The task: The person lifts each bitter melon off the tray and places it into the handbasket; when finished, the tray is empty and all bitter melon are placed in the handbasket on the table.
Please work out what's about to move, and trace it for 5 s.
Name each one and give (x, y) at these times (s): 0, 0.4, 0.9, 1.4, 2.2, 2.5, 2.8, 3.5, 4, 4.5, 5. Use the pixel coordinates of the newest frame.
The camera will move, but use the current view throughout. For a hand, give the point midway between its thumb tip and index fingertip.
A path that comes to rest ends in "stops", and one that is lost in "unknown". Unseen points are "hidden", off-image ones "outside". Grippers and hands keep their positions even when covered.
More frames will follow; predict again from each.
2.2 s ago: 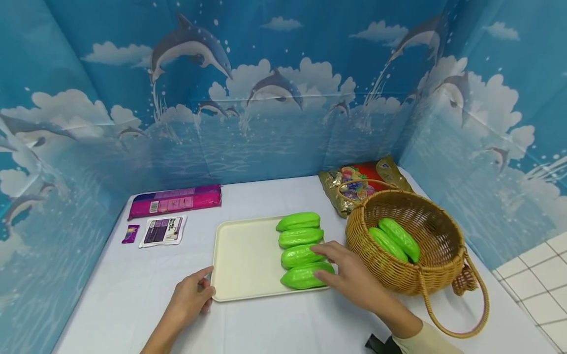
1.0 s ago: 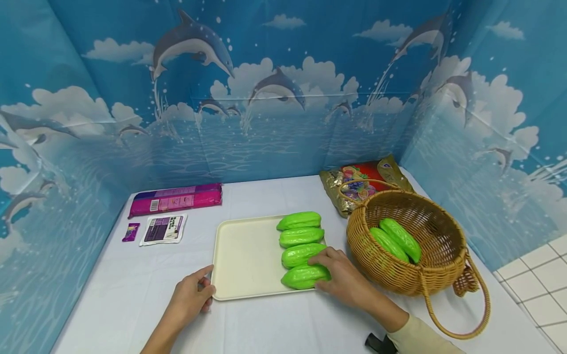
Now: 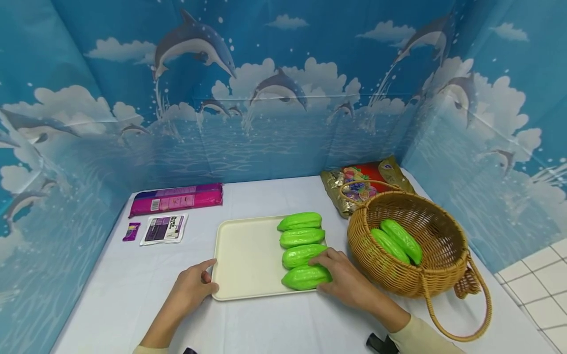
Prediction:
green bitter melon: (307, 277) (307, 277) (308, 278) (306, 279) (309, 283) (314, 282) (325, 276) (367, 238) (389, 223) (402, 217) (407, 227)
right hand: (322, 277) (322, 276) (323, 277) (320, 278) (321, 285) (322, 282) (334, 275) (378, 232) (393, 213) (404, 205) (404, 215)

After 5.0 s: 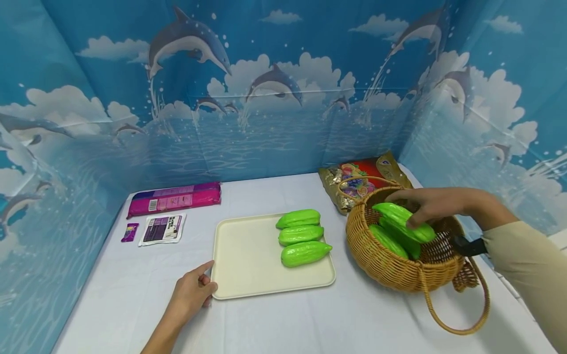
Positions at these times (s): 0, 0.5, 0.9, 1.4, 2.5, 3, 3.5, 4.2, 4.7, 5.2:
green bitter melon: (405, 222) (391, 235) (389, 237) stops
right hand: (402, 211) (387, 222) (384, 226) (388, 222) (395, 213) (357, 234) (325, 237) (311, 246) (312, 250) (312, 252)

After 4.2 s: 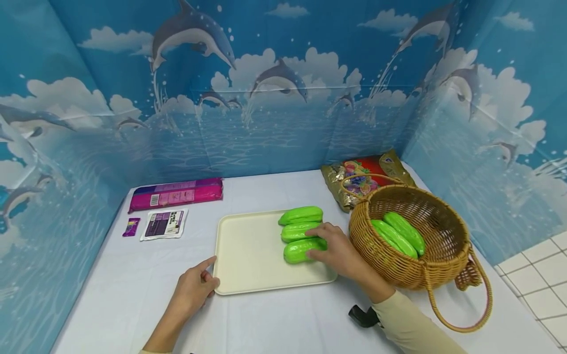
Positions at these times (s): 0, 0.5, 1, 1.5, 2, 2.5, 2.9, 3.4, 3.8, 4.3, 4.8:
green bitter melon: (307, 250) (307, 251) (306, 251) (305, 252) (304, 252) (303, 256) (305, 256) (320, 255) (339, 246) (368, 226) (386, 215)
right hand: (315, 244) (316, 248) (316, 250) (316, 250) (316, 251) (313, 255) (315, 255) (327, 254) (345, 245) (375, 223) (388, 206)

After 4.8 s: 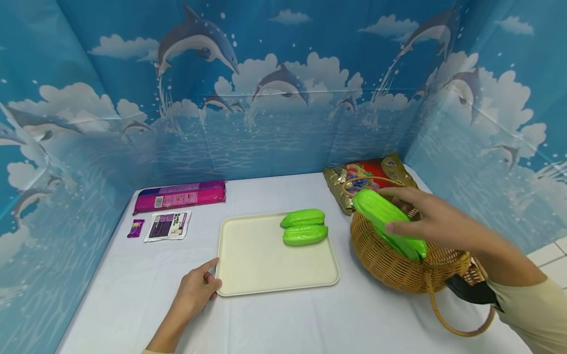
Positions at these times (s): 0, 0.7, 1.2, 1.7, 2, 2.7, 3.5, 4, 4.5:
green bitter melon: (386, 216) (405, 205) (411, 209) (410, 221) (408, 223) (408, 230) stops
right hand: (388, 208) (405, 193) (410, 198) (406, 210) (404, 212) (404, 218) (410, 196) (395, 195) (347, 215)

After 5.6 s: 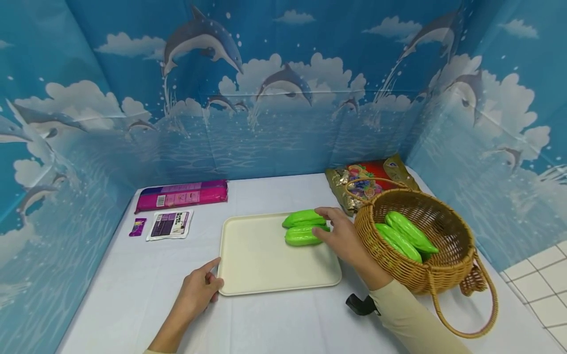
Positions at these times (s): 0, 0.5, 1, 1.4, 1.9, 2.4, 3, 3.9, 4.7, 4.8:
green bitter melon: (307, 235) (307, 235) (306, 235) (306, 237) (306, 236) (305, 236) (303, 241) (325, 246) (394, 206) (399, 205)
right hand: (323, 219) (323, 221) (318, 230) (317, 236) (317, 236) (316, 236) (312, 241) (331, 245) (391, 197) (394, 193)

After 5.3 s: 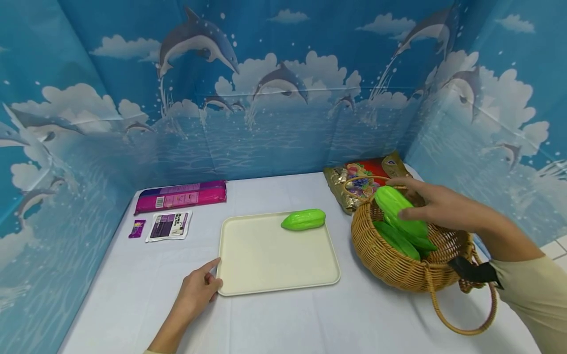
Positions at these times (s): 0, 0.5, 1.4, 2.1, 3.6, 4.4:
green bitter melon: (400, 211) (400, 228) (397, 237) stops
right hand: (397, 197) (395, 215) (391, 217) (388, 184) (308, 213) (310, 217)

